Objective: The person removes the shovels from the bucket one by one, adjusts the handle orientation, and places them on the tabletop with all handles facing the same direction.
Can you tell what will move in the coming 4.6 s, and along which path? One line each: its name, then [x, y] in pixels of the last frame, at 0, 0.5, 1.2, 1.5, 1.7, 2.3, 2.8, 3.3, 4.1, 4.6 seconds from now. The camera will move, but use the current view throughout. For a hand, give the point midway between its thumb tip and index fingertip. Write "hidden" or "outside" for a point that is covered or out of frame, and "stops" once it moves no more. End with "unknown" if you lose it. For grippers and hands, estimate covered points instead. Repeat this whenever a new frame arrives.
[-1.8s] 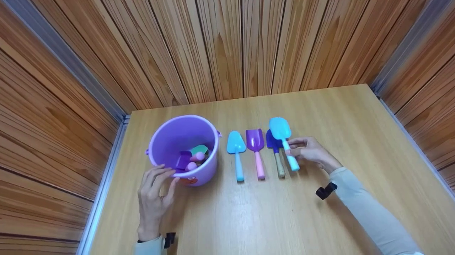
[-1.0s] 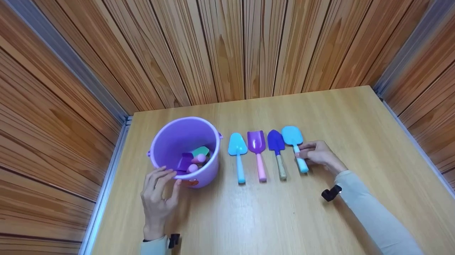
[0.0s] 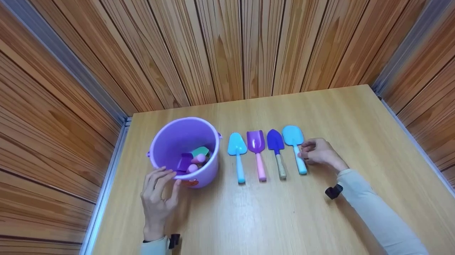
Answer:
purple square shovel with pink handle: [191, 161] [191, 161] [191, 161] [191, 161] [191, 161] [185, 163] [187, 160] [186, 157] [188, 140] [202, 129]
right hand: [302, 151] [288, 133] [225, 120] [198, 130] [188, 139] [193, 158] [201, 159] [197, 154] [202, 142] [212, 137]

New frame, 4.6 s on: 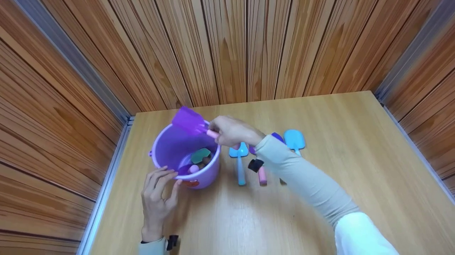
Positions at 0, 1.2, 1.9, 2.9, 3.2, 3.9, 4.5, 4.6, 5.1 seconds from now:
purple square shovel with pink handle: [205, 130] [282, 128] [300, 134] [315, 146] stops
right hand: [214, 138] [286, 137] [304, 141] [319, 152] [321, 153] [326, 159] [320, 147] [313, 142] [265, 126]

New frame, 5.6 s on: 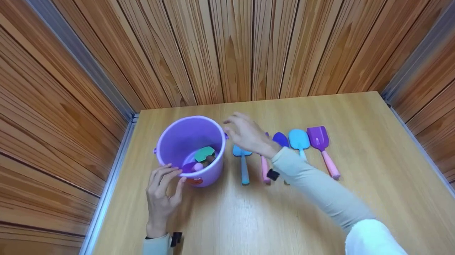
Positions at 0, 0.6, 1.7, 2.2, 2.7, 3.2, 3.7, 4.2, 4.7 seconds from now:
green shovel with wooden handle: [207, 155] [207, 155] [197, 154] [194, 147] [201, 134] [212, 136] [231, 136] [246, 139] [265, 141]
right hand: [227, 126] [195, 143] [208, 157] [205, 152] [211, 147] [219, 144] [235, 144] [249, 148] [267, 149]

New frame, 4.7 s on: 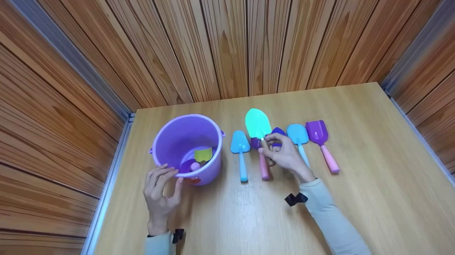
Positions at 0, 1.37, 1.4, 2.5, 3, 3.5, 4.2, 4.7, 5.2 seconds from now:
green shovel with wooden handle: [262, 138] [307, 130] [308, 130] [337, 134] [343, 137] [343, 139] stops
right hand: [265, 146] [309, 137] [310, 137] [339, 140] [346, 143] [347, 145] [342, 136] [280, 113] [214, 122]

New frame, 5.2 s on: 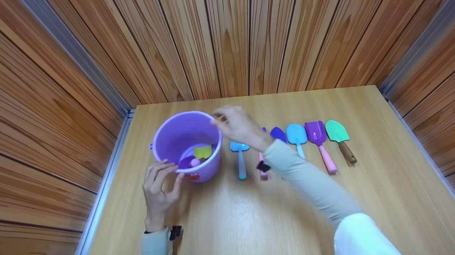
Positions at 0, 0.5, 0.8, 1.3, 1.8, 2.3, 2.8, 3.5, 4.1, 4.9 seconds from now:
yellow shovel with wooden handle: [205, 152] [205, 152] [205, 152] [203, 156] [192, 152] [197, 152] [200, 153] [195, 132] [212, 120] [249, 127]
right hand: [215, 119] [183, 150] [193, 160] [202, 154] [204, 153] [205, 150] [200, 147] [206, 143] [226, 130] [256, 138]

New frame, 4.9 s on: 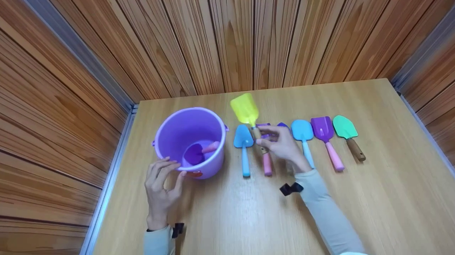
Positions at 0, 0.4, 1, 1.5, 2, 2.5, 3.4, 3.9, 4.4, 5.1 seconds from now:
yellow shovel with wooden handle: [253, 124] [271, 122] [299, 115] [329, 113] [359, 119] [370, 126] [373, 135] stops
right hand: [260, 135] [278, 133] [305, 127] [337, 123] [366, 129] [380, 135] [380, 148] [384, 141] [279, 116] [206, 148]

